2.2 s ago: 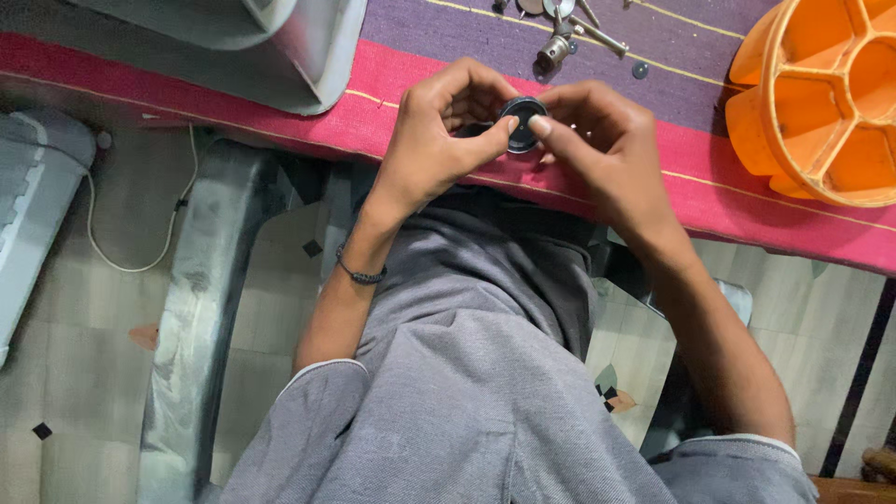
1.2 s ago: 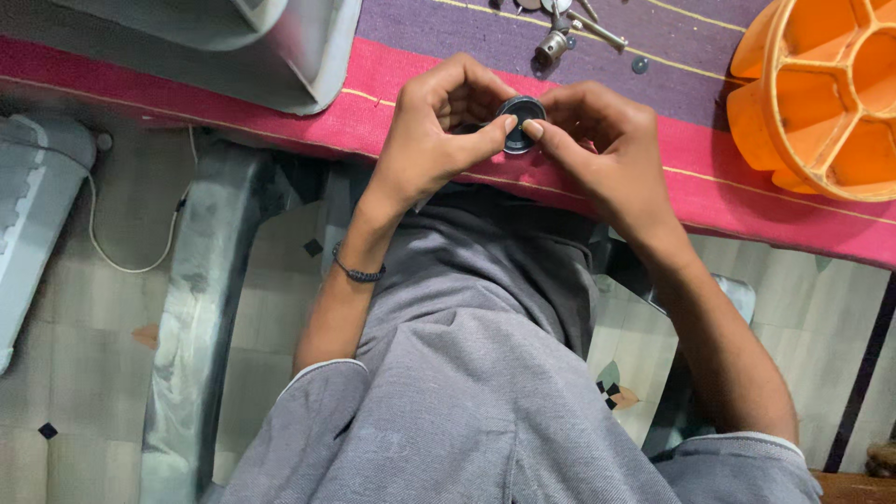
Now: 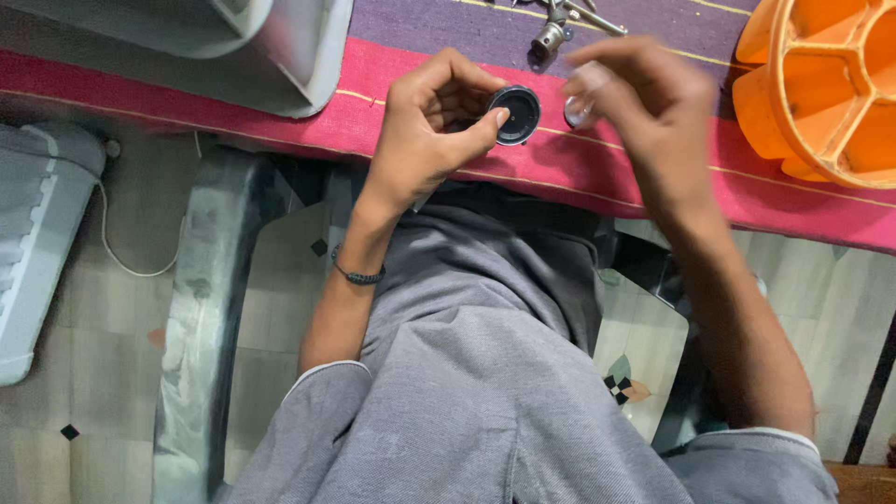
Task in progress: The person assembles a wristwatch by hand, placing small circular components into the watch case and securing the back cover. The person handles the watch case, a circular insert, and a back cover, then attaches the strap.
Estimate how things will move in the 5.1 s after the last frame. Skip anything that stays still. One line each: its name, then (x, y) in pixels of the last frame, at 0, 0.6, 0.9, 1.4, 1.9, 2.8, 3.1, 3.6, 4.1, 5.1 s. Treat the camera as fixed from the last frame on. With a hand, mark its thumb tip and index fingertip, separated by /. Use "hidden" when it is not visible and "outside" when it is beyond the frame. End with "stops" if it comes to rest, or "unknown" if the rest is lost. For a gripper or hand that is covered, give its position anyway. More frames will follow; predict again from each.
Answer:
small glossy bluish disc: (639, 55) (639, 55) (639, 53) (628, 53) (577, 87) (551, 167) (556, 177) hidden hidden hidden
right hand: (588, 75)/(577, 64) (655, 65)/(673, 44) (645, 64)/(656, 63) (638, 73)/(653, 70) (581, 97)/(587, 80) (564, 160)/(569, 170) (572, 160)/(576, 181) (528, 144)/(538, 133) (526, 124)/(542, 115) (543, 118)/(553, 106)

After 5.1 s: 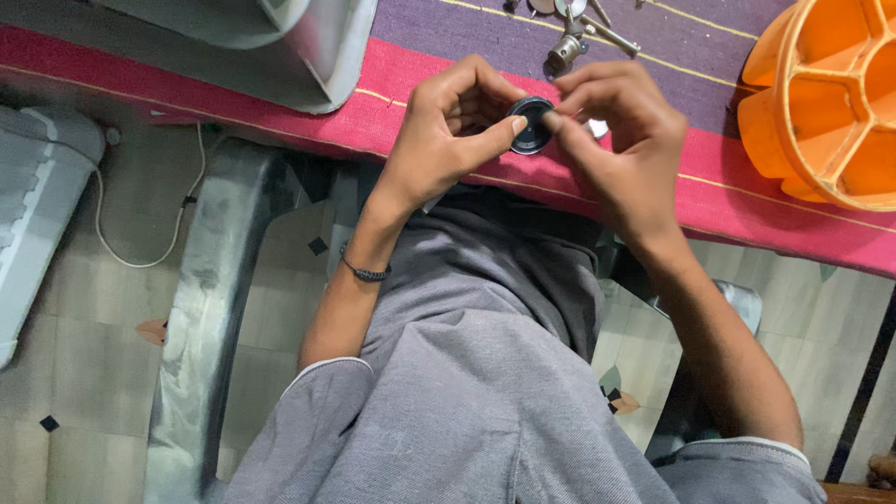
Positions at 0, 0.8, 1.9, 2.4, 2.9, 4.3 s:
right hand: (557, 125)/(567, 113) (561, 140)/(556, 132) (535, 154)/(541, 146) (535, 153)/(541, 148) (535, 154)/(540, 149) (669, 84)/(670, 80)

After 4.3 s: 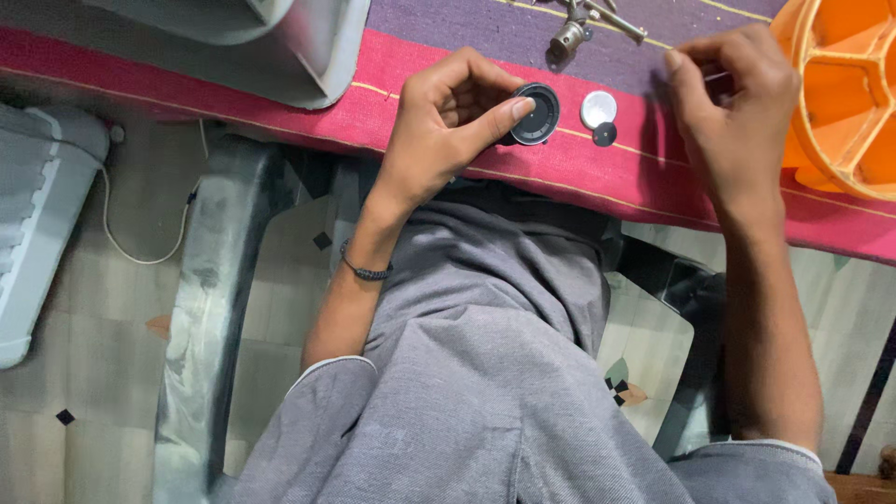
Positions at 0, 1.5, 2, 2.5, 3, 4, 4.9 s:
black wristwatch case with strap: (531, 113) (543, 119) (558, 111) (578, 114) (587, 122) (605, 137) (598, 135)
left hand: (523, 109)/(514, 92) (534, 106)/(540, 88) (552, 90)/(569, 83) (574, 96)/(576, 90) (584, 101)/(590, 98) (590, 131)/(606, 98) (585, 137)/(603, 99)
right hand: (679, 70)/(680, 65) (610, 119)/(617, 111) (594, 152)/(633, 140) (633, 125)/(639, 115) (606, 121)/(615, 111) (635, 143)/(684, 103) (632, 138)/(674, 109)

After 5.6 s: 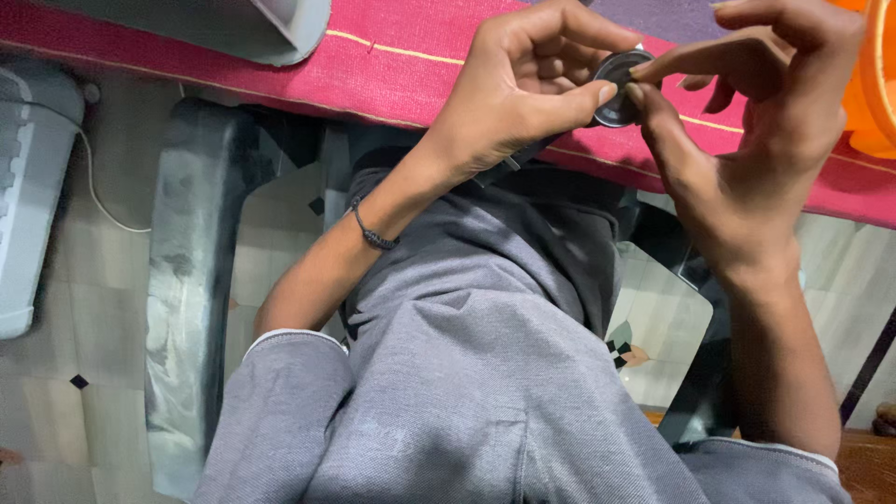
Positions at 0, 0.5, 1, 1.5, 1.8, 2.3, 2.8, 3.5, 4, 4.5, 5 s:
black wristwatch case with strap: (620, 90) (623, 89) (629, 89) (628, 90) (624, 92) (618, 87) (620, 72) (611, 73) (612, 68) stops
small black disc insert: (622, 90) (623, 88) (629, 85) (628, 87) (624, 89) (618, 85) (622, 72) (613, 73) (615, 69) (607, 68) hidden
left hand: (607, 92)/(628, 47) (608, 90)/(621, 51) (610, 90)/(624, 51) (611, 91)/(624, 52) (610, 93)/(624, 54) (605, 77)/(625, 40) (610, 73)/(622, 33) (604, 71)/(613, 34) (602, 68)/(613, 27) (597, 70)/(604, 29) (597, 66)/(604, 25)
right hand: (657, 119)/(743, 55) (656, 122)/(758, 52) (666, 122)/(758, 42) (666, 120)/(744, 38) (644, 106)/outside (626, 91)/(685, 12) (757, 41)/outside (739, 27)/(752, 19) (713, 26)/(713, 14) (662, 66)/(659, 50) (621, 74)/(637, 50)

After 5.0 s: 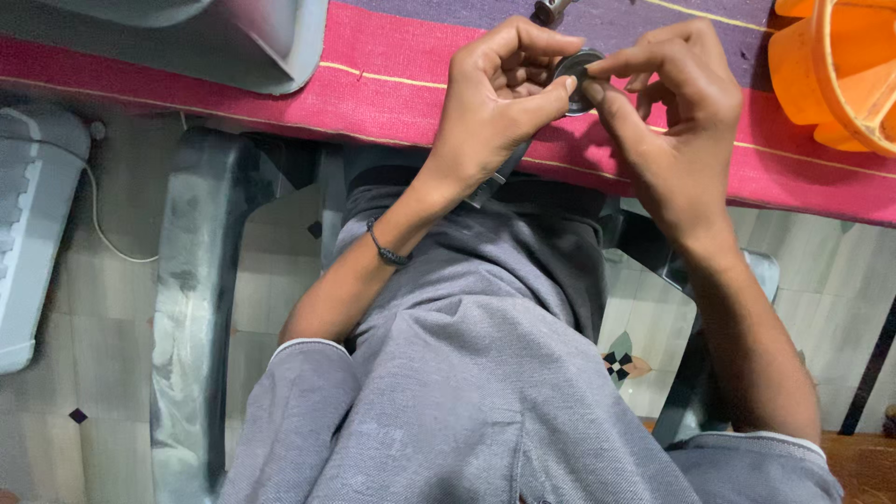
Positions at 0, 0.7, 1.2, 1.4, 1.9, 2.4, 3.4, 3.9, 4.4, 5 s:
black wristwatch case with strap: (578, 81) (583, 85) (593, 94) (594, 95) (591, 89) (591, 89) (592, 91) (596, 92) (594, 94) (587, 88)
small glossy bluish disc: (584, 78) (585, 79) (593, 92) (594, 92) (591, 89) (591, 87) (592, 90) (596, 90) (594, 94) (587, 87)
left hand: (570, 82)/(573, 47) (568, 79)/(579, 47) (577, 95)/(592, 56) (574, 96)/(592, 59) (577, 93)/(586, 57) (574, 91)/(585, 58) (575, 90)/(589, 59) (576, 89)/(593, 56) (577, 91)/(593, 55) (574, 84)/(586, 53)
right hand: (589, 88)/(600, 66) (589, 95)/(610, 74) (589, 94)/(627, 42) (592, 99)/(626, 53) (596, 90)/(622, 51) (587, 100)/(617, 52) (591, 98)/(616, 57) (588, 98)/(614, 50) (605, 98)/(619, 58) (616, 120)/(613, 98)

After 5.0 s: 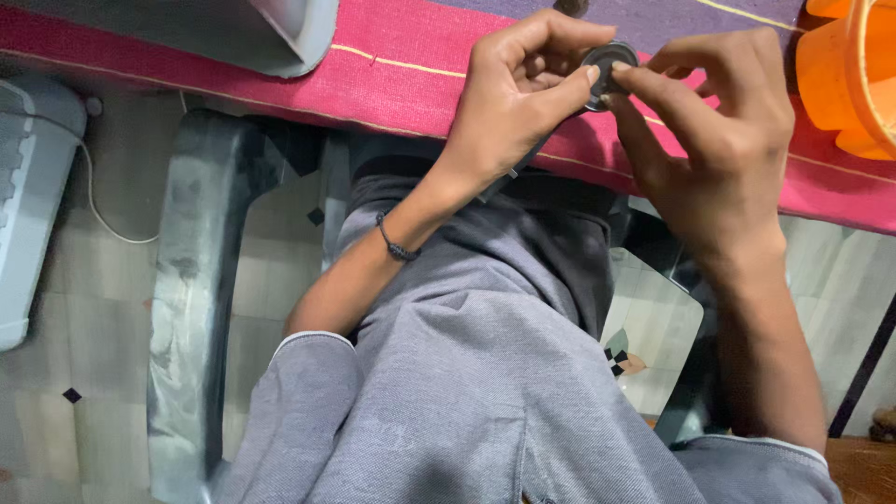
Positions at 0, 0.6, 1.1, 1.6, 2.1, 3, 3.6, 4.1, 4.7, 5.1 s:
right hand: (638, 112)/(637, 89) (625, 103)/(647, 92) (616, 86)/(646, 86) (618, 89)/(648, 92) (613, 83)/(652, 51) (629, 91)/(647, 45) (626, 88)/(650, 46) (627, 92)/(653, 41) (635, 85)/(659, 48) (639, 92)/(644, 63)

